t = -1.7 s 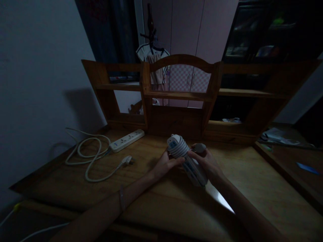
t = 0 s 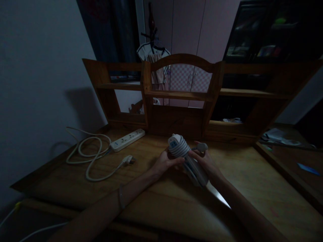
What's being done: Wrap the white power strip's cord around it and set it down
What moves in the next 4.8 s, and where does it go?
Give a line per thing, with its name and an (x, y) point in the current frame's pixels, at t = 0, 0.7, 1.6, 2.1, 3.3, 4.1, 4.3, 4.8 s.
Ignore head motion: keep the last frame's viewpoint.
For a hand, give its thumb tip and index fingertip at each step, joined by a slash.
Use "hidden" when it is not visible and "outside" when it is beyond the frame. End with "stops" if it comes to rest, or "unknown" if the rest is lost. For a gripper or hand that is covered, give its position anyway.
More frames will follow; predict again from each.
white power strip with wrapped cord: (188, 161) (186, 161) (185, 162) (186, 162) hidden (214, 153) stops
left hand: (184, 159)/(182, 148) (183, 157)/(181, 148) (184, 157)/(180, 145) (180, 151)/(180, 144) (176, 149)/(177, 149) (175, 149)/(177, 151) (175, 149)/(177, 153) (176, 150)/(178, 154)
right hand: (191, 151)/(195, 142) (190, 150)/(186, 151) (186, 153)/(182, 157) (189, 151)/(183, 152) unknown

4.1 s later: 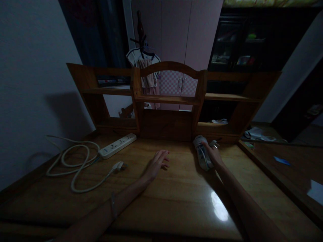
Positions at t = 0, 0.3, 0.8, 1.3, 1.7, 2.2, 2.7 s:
right hand: (204, 142)/(204, 149) (203, 143)/(205, 148) (206, 144)/(208, 151) (204, 146)/(210, 156) (205, 147)/(211, 156) (208, 146)/(212, 151) (203, 152)/(208, 151)

